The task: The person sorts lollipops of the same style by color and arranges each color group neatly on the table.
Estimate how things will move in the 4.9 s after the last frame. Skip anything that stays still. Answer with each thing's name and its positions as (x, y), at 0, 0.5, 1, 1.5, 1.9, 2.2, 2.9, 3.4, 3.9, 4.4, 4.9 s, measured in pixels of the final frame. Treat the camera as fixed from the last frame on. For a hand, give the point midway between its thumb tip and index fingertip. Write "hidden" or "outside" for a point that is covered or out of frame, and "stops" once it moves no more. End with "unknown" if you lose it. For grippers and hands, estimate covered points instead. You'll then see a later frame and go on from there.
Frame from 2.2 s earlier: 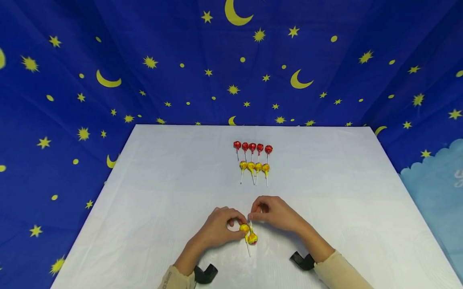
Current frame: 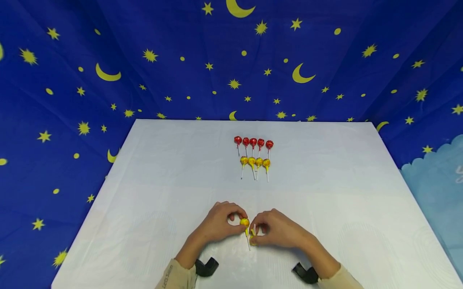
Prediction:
yellow lollipop: (245, 225) (245, 225) (245, 226) (245, 226) (245, 225) (245, 225) (241, 215) (236, 192) (234, 178) (235, 172) (236, 168)
yellow lollipop: (252, 235) (255, 242) (257, 245) (258, 245) (260, 241) stops
left hand: (245, 223) (245, 223) (245, 224) (245, 223) (245, 223) (245, 223) (240, 212) (235, 191) (234, 176) (234, 170) (235, 165)
right hand: (250, 239) (250, 247) (250, 249) (253, 247) (255, 243) stops

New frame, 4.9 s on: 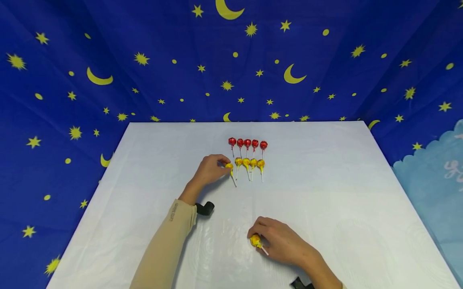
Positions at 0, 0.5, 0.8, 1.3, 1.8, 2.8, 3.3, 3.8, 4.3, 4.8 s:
yellow lollipop: (257, 242) (257, 242) (257, 242) (257, 242) (256, 245) (257, 246) (258, 243) (262, 237) (266, 223) (276, 200)
right hand: (252, 244) (254, 242) (253, 241) (253, 237) (248, 237) (251, 248) (251, 246) (255, 239) (260, 223) (270, 200)

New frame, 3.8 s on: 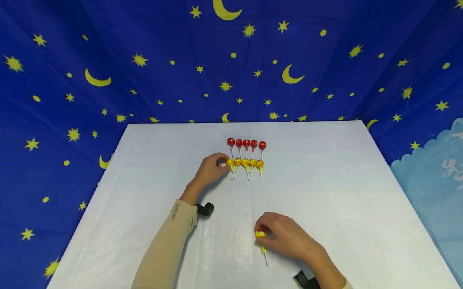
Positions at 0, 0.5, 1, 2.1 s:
yellow lollipop: (261, 238) (265, 223) (275, 200) (271, 168)
right hand: (255, 239) (259, 223) (270, 200) (267, 167)

